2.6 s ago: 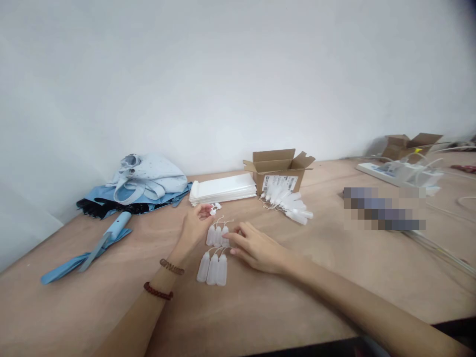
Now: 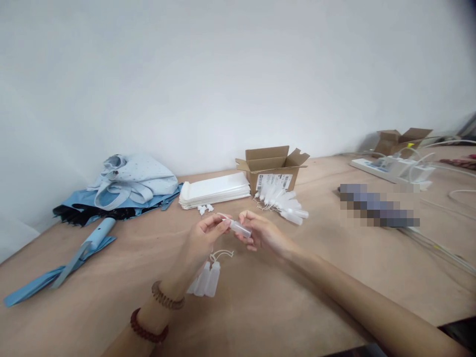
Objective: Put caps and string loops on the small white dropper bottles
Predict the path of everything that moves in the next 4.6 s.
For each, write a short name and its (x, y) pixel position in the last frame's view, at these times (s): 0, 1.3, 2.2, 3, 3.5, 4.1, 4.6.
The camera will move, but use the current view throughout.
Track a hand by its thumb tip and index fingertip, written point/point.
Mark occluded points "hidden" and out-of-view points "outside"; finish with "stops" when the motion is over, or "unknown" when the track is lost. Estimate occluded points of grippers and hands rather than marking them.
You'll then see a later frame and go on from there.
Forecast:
small white dropper bottle: (240, 229) (235, 229) (242, 230) (246, 229) (247, 229) (291, 216) (291, 218)
small white bottle cap: (228, 222) (225, 227) (234, 231) (237, 231) (239, 230) (281, 212) hidden
left hand: (230, 221)/(233, 220) (229, 230)/(227, 225) (238, 231)/(239, 243) (241, 231)/(238, 246) (239, 233)/(241, 238) (193, 220)/(208, 213) (195, 222)/(209, 215)
right hand: (243, 226)/(244, 223) (238, 228)/(235, 237) (245, 217)/(248, 233) (244, 214)/(255, 231) (246, 215)/(260, 230) (285, 201)/(282, 199) (282, 207)/(281, 204)

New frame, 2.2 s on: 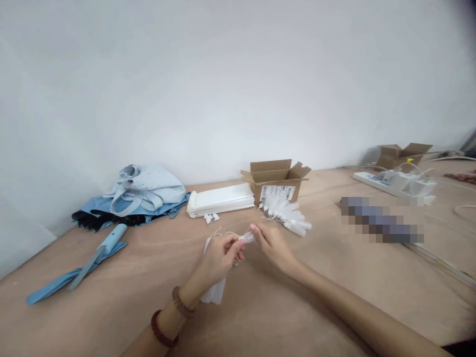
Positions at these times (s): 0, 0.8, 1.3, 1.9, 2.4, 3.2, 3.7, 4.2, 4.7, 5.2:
small white dropper bottle: (248, 238) (252, 237) (252, 237) (296, 227) (295, 228) (293, 234) stops
small white dropper bottle: (218, 292) (218, 292) (218, 292) (218, 292) (218, 292) (220, 288) (228, 274) (240, 246) (244, 250) (247, 244)
small white bottle cap: (241, 239) (244, 238) (245, 238) (286, 223) hidden hidden hidden hidden hidden hidden
small white bottle cap: hidden hidden hidden hidden hidden hidden (206, 226) (225, 231) (237, 242) (237, 242)
left hand: (245, 238)/(245, 250) (248, 239)/(244, 254) (245, 241)/(247, 246) (201, 228)/(215, 221) (202, 229)/(215, 223) (205, 228)/(214, 228) (212, 226)/(210, 227) (233, 232)/(229, 232) (238, 242)/(239, 241) (238, 244)/(241, 239)
right hand: (251, 225)/(254, 241) (250, 222)/(260, 239) (253, 224)/(265, 238) (289, 211)/(287, 210) (286, 218)/(285, 214) (226, 289)/(218, 283) (225, 297)/(223, 295) (242, 263)/(237, 261) (256, 264)/(248, 265) (257, 243)/(256, 244)

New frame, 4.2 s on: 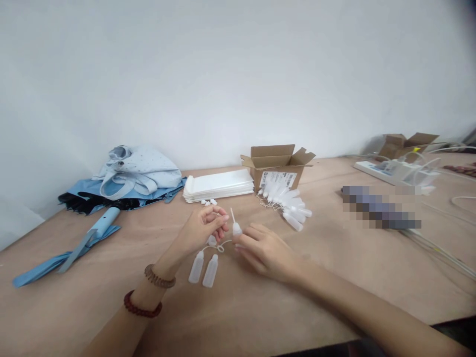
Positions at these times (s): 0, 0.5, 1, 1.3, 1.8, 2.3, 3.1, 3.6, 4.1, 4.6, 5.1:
small white dropper bottle: (237, 232) (242, 236) (245, 231) (244, 229) (249, 227) (250, 227) (244, 225) (246, 226) (246, 232) (247, 225) (244, 233)
small white bottle cap: (222, 217) (235, 228) (235, 228) (235, 227) (237, 224) (238, 224) (234, 224) (237, 225) (237, 230) (237, 223) (235, 232)
left hand: (231, 218)/(227, 218) (236, 228)/(237, 227) (236, 231)/(239, 225) (236, 223)/(236, 237) (239, 221)/(241, 230) (239, 225)/(240, 229) (238, 219)/(238, 238) (239, 223)/(241, 238) (243, 233)/(246, 244) (238, 221)/(236, 237) (237, 224)/(232, 244)
right hand: (240, 249)/(234, 247) (254, 250)/(246, 251) (256, 229)/(255, 230) (255, 228)/(255, 228) (253, 222)/(253, 223) (254, 221)/(255, 223) (245, 234)/(246, 229) (246, 230)/(241, 227) (246, 227)/(253, 244) (247, 233)/(243, 228) (243, 233)/(248, 244)

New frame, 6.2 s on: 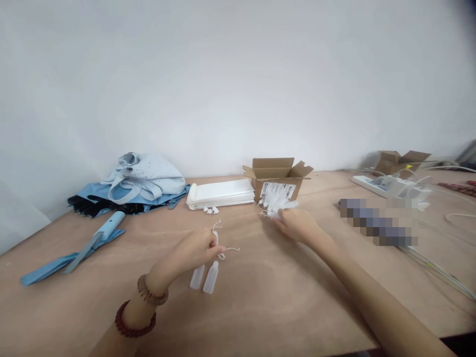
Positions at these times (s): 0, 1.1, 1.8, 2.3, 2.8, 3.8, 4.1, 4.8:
small white dropper bottle: (274, 214) (273, 228) stops
small white dropper bottle: (210, 278) (210, 278) (228, 261) (239, 249) (241, 251) (241, 244) stops
left hand: (224, 248)/(206, 260) (217, 269)/(206, 268) (227, 258)/(221, 269) (241, 243)/(238, 250) (242, 244)/(241, 255) (238, 245)/(242, 249) (212, 226)/(217, 226) (220, 211)/(218, 213)
right hand: (274, 218)/(283, 222) (226, 270)/(215, 258) (240, 247)/(227, 248) (245, 240)/(234, 242) (245, 243)/(234, 245) (241, 240)/(238, 236) (240, 242)/(237, 239) (239, 242)/(239, 249)

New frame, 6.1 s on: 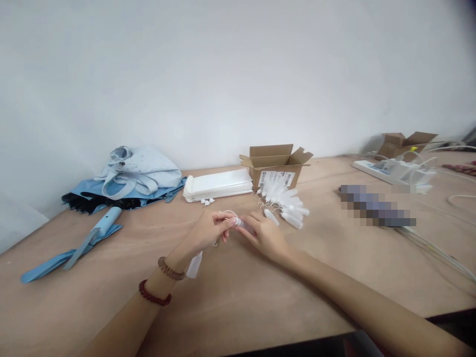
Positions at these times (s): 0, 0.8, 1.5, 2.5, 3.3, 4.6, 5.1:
small white dropper bottle: (245, 225) (245, 220) (245, 217) (245, 218) (245, 220) (276, 205) (276, 211)
left hand: (236, 219)/(239, 224) (239, 222)/(239, 221) (241, 220)/(241, 218) (238, 213)/(239, 230) (238, 213)/(239, 229) (197, 205)/(201, 204) (201, 209)/(213, 205)
right hand: (239, 227)/(239, 224) (247, 223)/(239, 215) (248, 221)/(243, 217) (248, 222)/(243, 219) (249, 222)/(243, 222) (271, 199)/(272, 200) (274, 205)/(276, 208)

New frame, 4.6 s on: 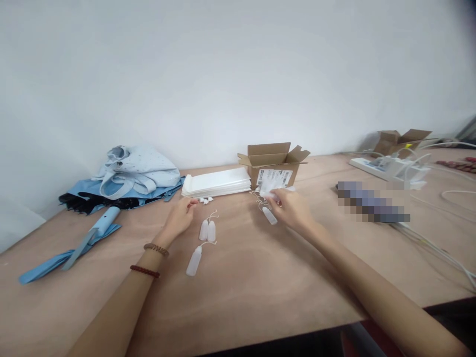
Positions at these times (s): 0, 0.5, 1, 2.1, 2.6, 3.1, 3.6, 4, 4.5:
small white dropper bottle: (274, 203) (275, 209) (275, 215) stops
small white dropper bottle: (194, 261) (194, 261) (192, 259) (243, 217) (238, 217) (239, 221) (239, 218) (241, 221) (244, 215)
small white bottle cap: hidden hidden (206, 202) (214, 199) (231, 212) (234, 217) (233, 215) (235, 218) (236, 214)
left hand: (196, 205)/(200, 204) (200, 208)/(212, 205) (201, 209)/(213, 205) (214, 202)/(213, 201) (231, 207)/(233, 209) (236, 213)/(237, 219) (236, 215)/(236, 217) (236, 214)/(240, 216) (239, 212)/(239, 224)
right hand: (269, 198)/(270, 199) (272, 204)/(275, 206) (187, 277)/(191, 266) (244, 231)/(239, 231) (247, 229)/(243, 231) (250, 226)/(249, 226) (247, 224)/(247, 224) (249, 222)/(249, 218) (251, 218)/(253, 216)

